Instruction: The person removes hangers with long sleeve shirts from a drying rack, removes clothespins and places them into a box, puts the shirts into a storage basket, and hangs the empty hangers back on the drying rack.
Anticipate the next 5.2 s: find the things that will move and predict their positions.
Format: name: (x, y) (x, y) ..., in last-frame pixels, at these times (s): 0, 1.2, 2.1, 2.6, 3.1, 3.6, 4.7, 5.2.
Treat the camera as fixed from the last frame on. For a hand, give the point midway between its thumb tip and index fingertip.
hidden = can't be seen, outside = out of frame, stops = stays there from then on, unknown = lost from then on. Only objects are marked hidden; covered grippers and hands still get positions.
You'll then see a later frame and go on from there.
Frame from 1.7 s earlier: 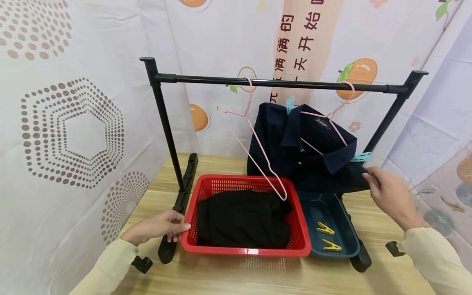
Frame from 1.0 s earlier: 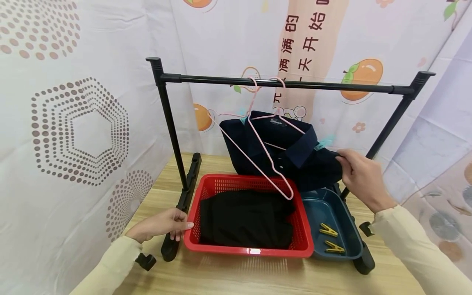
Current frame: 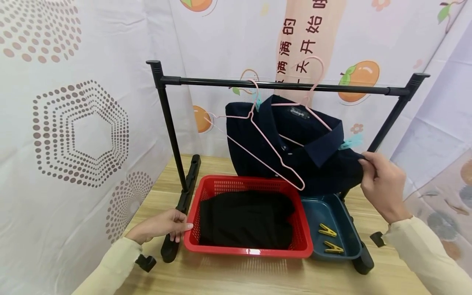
navy shirt on pink hanger: (291, 149) (281, 173) (253, 187) (250, 189) (250, 193) (258, 191) (247, 195) (245, 197)
right hand: (364, 157) (337, 198) (301, 212) (299, 216) (305, 224) (313, 228) (299, 226) (299, 226)

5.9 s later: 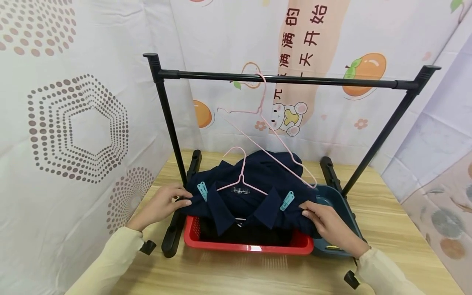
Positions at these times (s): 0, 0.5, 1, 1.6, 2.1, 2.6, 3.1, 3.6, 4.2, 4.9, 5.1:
light blue clothespin: (287, 201) (287, 201) (279, 199) (279, 201) (277, 198) (283, 194) (290, 194) (299, 193) (310, 194) (324, 198) (328, 199)
right hand: (301, 215) (294, 205) (288, 201) (287, 200) (290, 197) (298, 191) (304, 191) (311, 190) (321, 192) (333, 195) (337, 196)

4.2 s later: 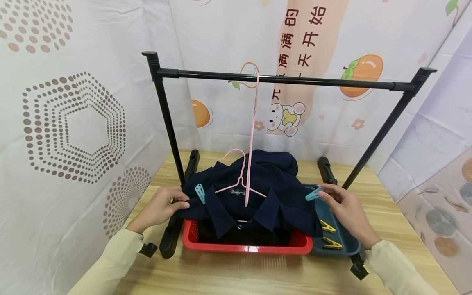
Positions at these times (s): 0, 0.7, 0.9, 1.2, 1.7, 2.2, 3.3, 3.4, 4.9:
light blue clothespin: (313, 194) (325, 197) (329, 198) (335, 199) (339, 205) (337, 212) (331, 232) (331, 233) (334, 239)
right hand: (319, 192) (332, 195) (335, 196) (342, 197) (347, 201) (343, 208) (335, 222) (333, 222) (323, 213)

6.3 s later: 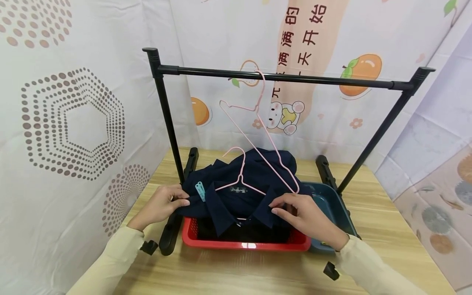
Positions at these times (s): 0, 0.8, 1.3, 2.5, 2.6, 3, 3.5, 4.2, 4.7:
navy shirt on pink hanger: (246, 192) (246, 188) (246, 186) (255, 186) (255, 186) (254, 185) (253, 185) stops
right hand: (272, 212) (243, 214) (229, 208) (209, 191) (208, 190) (200, 181) (193, 186) (192, 195) (192, 194)

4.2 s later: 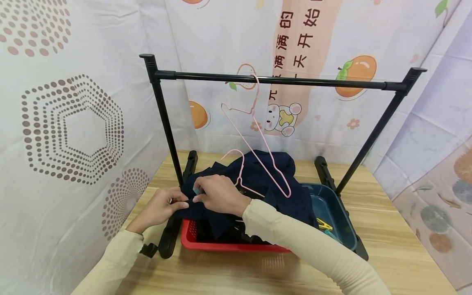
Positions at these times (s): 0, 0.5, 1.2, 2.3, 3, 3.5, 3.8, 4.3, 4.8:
navy shirt on pink hanger: (249, 188) (248, 189) (248, 189) (250, 187) (254, 187) (254, 185) (254, 183) (249, 179) (247, 180)
light blue clothespin: (197, 191) (197, 193) (198, 196) (201, 189) (209, 194) (212, 196) (215, 198) (221, 202) (227, 205)
right hand: (190, 197) (190, 196) (188, 190) (194, 194) (203, 199) (207, 201) (210, 202) (217, 204) (225, 206)

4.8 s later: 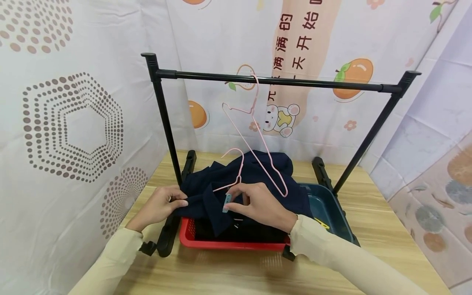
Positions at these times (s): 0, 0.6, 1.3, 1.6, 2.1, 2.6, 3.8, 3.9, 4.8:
navy shirt on pink hanger: (246, 179) (244, 184) (243, 192) stops
light blue clothespin: (226, 203) (238, 204) (256, 204) (260, 206) (268, 207) (275, 207) (303, 200) (304, 201) (315, 207)
right hand: (224, 204) (237, 206) (256, 206) (261, 205) (270, 205) (277, 205) (307, 198) (309, 200) (319, 204)

